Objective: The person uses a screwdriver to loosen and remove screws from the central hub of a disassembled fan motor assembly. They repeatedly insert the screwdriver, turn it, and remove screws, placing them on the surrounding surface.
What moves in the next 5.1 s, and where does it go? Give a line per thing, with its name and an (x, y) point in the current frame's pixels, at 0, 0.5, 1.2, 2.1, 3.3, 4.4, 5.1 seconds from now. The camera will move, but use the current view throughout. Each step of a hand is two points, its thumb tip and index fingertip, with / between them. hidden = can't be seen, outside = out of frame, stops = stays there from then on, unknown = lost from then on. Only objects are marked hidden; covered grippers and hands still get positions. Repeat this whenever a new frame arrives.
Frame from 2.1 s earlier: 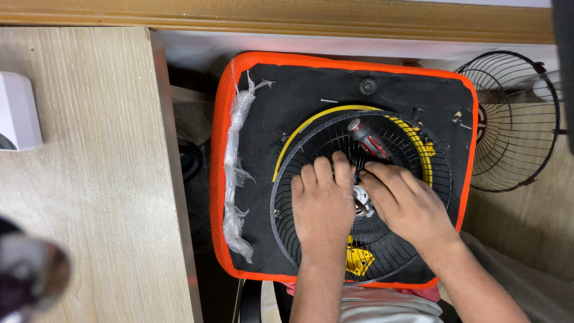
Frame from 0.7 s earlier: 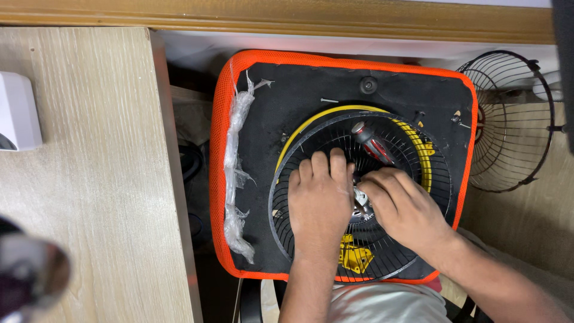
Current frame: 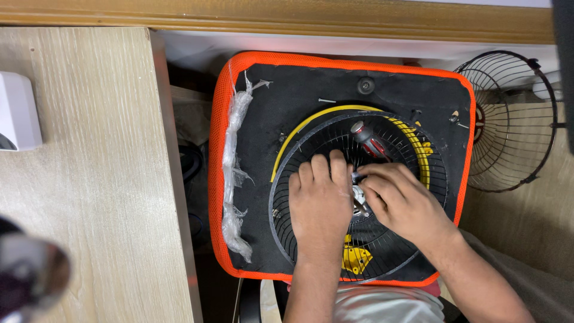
red and black screwdriver: (374, 146) (372, 146) (372, 148) (404, 161) (400, 216) (430, 212) (413, 235)
left hand: (349, 165)/(334, 154) (348, 166)/(330, 155) (349, 168)/(332, 157) (352, 182)/(353, 165) (355, 186)/(357, 178) (364, 185)/(353, 183) (359, 190)/(359, 181)
right hand: (363, 189)/(368, 181) (364, 189)/(362, 179) (372, 195)/(360, 185) (399, 170)/(406, 138) (375, 205)/(371, 194) (370, 199)/(385, 189) (366, 207)/(371, 196)

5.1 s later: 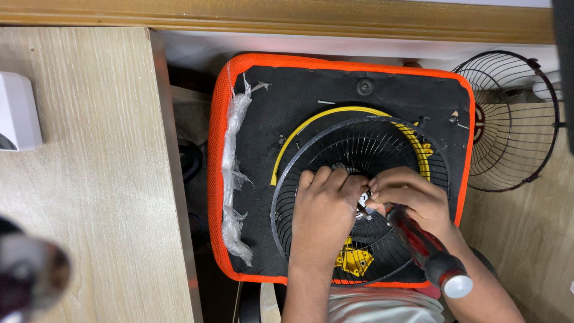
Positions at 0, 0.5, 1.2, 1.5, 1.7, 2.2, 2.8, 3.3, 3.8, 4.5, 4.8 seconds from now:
red and black screwdriver: (415, 236) (433, 218) (422, 221) (436, 205) (436, 205) (411, 214) (343, 189) (352, 163) stops
left hand: (361, 190)/(361, 182) (367, 188)/(359, 187) (353, 196)/(361, 182) (351, 198)/(361, 180) (351, 198)/(362, 180) (350, 191)/(357, 177) (355, 191)/(358, 186) (370, 184)/(363, 174) (357, 189)/(366, 181) (370, 179)/(358, 179) (366, 182)/(370, 178)
right hand: (368, 208)/(373, 196) (374, 204)/(385, 192) (368, 206)/(378, 194) (378, 195)/(379, 187) (378, 195)/(380, 186) (364, 205)/(371, 194) (388, 187)/(383, 182) (382, 174)/(389, 169) (376, 171)/(382, 163) (374, 180)/(381, 155) (376, 180)/(380, 156)

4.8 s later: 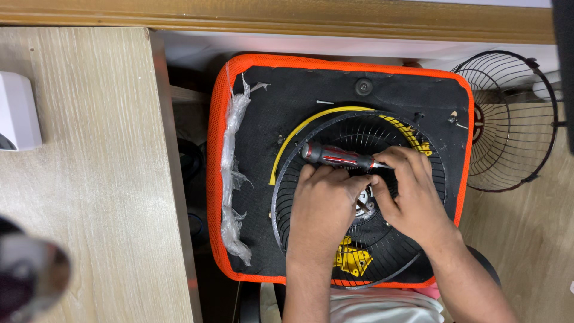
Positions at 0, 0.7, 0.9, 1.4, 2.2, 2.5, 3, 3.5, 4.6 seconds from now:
left hand: (364, 182)/(368, 178) (368, 177)/(358, 180) (366, 179)/(357, 178) (353, 181)/(352, 177) (353, 175)/(352, 176) (348, 180)/(351, 175) (350, 181)/(351, 173) (341, 177)/(339, 163) (345, 179)/(341, 164)
right hand: (375, 180)/(379, 156) (373, 181)/(383, 152) (372, 182)/(374, 173) (363, 189)/(369, 177) (366, 184)/(369, 180) (365, 186)/(368, 178) (365, 184)/(369, 173) (380, 189)/(364, 171) (373, 189)/(360, 175)

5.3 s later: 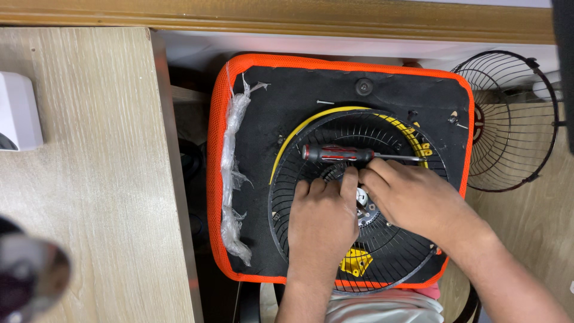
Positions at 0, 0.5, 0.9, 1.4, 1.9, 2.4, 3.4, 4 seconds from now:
right hand: (374, 192)/(367, 176) (376, 184)/(367, 164) (367, 184)/(366, 172) (364, 188)/(368, 173) (368, 192)/(365, 180) (370, 190)/(362, 177) (359, 191)/(365, 179) (368, 192)/(363, 179)

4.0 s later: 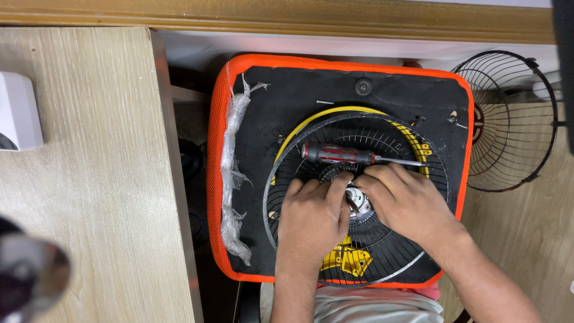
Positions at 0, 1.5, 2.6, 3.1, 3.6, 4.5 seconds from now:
right hand: (369, 192)/(364, 179) (367, 191)/(368, 180) (373, 193)/(365, 181) (372, 197)/(364, 184) (371, 199)/(360, 189) (375, 197)/(374, 191)

